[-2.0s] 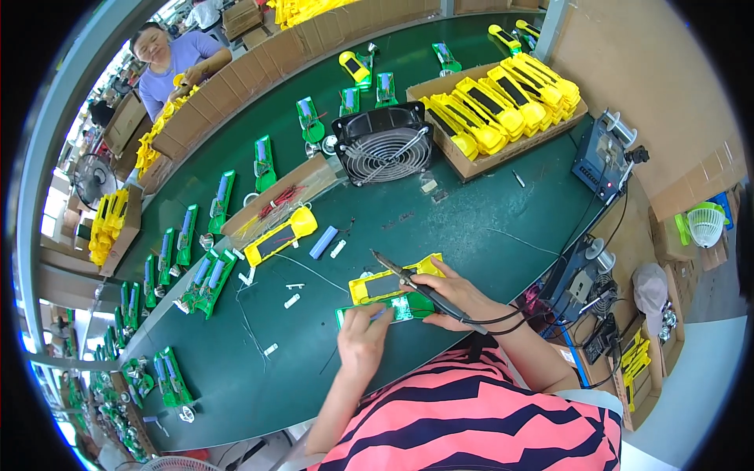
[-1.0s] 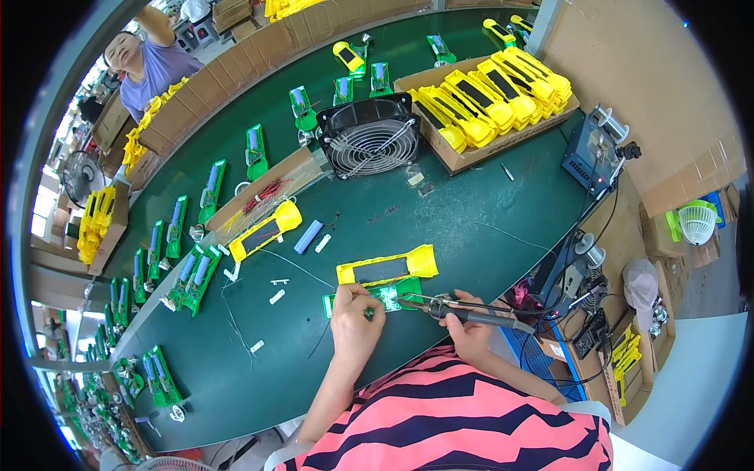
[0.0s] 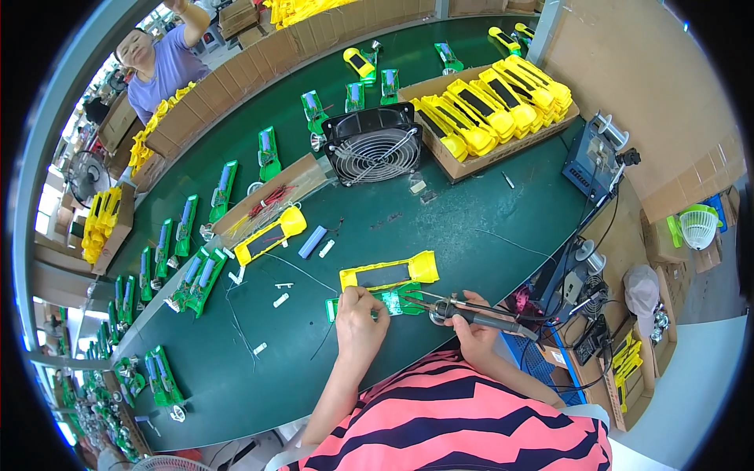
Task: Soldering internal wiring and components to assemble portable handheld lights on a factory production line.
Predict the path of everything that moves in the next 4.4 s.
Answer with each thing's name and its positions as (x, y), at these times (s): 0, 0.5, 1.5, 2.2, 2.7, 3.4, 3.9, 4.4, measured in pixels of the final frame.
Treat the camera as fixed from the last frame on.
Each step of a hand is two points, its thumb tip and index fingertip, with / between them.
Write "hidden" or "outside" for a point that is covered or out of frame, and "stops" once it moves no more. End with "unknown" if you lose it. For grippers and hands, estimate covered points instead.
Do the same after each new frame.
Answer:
soldering iron: (469, 314) (467, 317) (494, 304) (463, 310) (478, 327) (474, 321) stops
green flashlight shell with wires: hidden (187, 47) (202, 122) (272, 314) (278, 322) stops
left hand: (378, 312)/(377, 310) (349, 331)/(339, 342) (213, 130)/(207, 133) (291, 335)/(263, 317) (337, 369)/(322, 356) (347, 334)/(348, 318) (374, 330)/(385, 314) (374, 332)/(386, 315)
right hand: (450, 318)/(456, 304) (447, 320)/(452, 307) (474, 305)/(483, 288) (450, 314)/(454, 300) (458, 331)/(466, 318) (456, 326)/(462, 312) (454, 327)/(460, 314) (449, 324)/(451, 311)

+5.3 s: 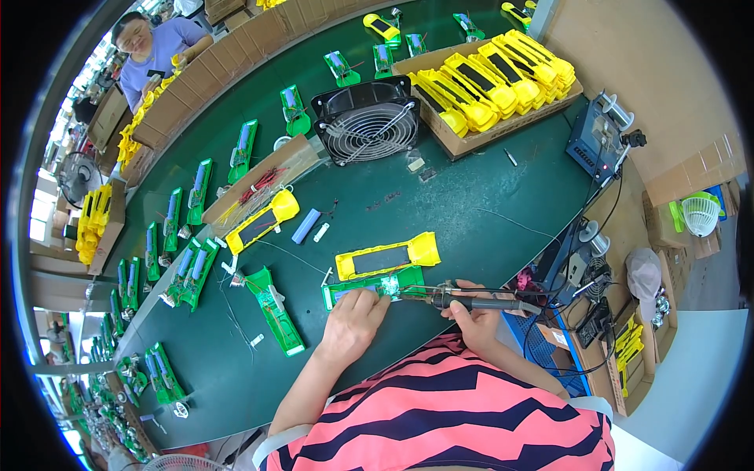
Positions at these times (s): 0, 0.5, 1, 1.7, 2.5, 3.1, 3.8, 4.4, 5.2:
soldering iron: (471, 301) (496, 289) (517, 262) (505, 260) (508, 266) (512, 262) (515, 242) (517, 238) (500, 260)
yellow flashlight shell with solar panel: (386, 258) (386, 258) (385, 262) (304, 191) (332, 45) stops
green flashlight shell with battery: (373, 287) (376, 291) (376, 292) (329, 204) (342, 54) stops
green flashlight shell with wires: (276, 311) (276, 311) (276, 311) (276, 311) (276, 311) (276, 311) (276, 311) (276, 311) (366, 313)
green flashlight shell with battery: (243, 150) (243, 150) (243, 150) (243, 150) (243, 150) (260, 94) (188, 124) (171, 350) (169, 358)
left hand: (375, 315)/(384, 297) (381, 310)/(384, 290) (340, 284)/(338, 271) (293, 232)/(277, 200) (377, 70)/(362, 59) (276, 122)/(266, 118) (219, 153)/(204, 137) (186, 355)/(165, 347) (348, 300)/(336, 275)
right hand: (449, 307)/(453, 292) (481, 292)/(485, 275) (506, 260)/(513, 246) (496, 255)/(504, 246) (496, 266)/(507, 256) (501, 263)/(508, 255) (507, 245)/(514, 232) (507, 238)/(513, 225) (491, 263)/(495, 247)

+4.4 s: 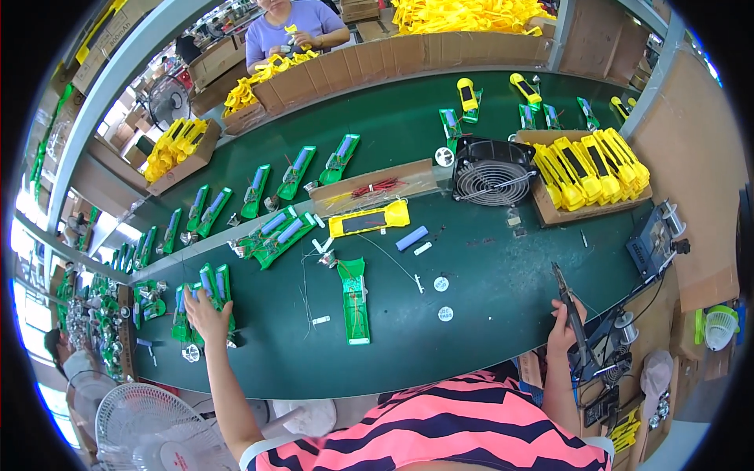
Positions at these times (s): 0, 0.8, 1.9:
soldering iron: (570, 309) (554, 322) (554, 325)
green flashlight shell with wires: (355, 301) (446, 328) (446, 330)
green flashlight shell with battery: (223, 294) (243, 298) (243, 298)
yellow flashlight shell with solar panel: (369, 219) (369, 219) (386, 243)
left hand: (226, 306)/(209, 289) (426, 314)/(429, 289) (361, 215)/(394, 189)
right hand: (563, 306)/(569, 297) (546, 322)/(553, 310) (546, 323)/(553, 312)

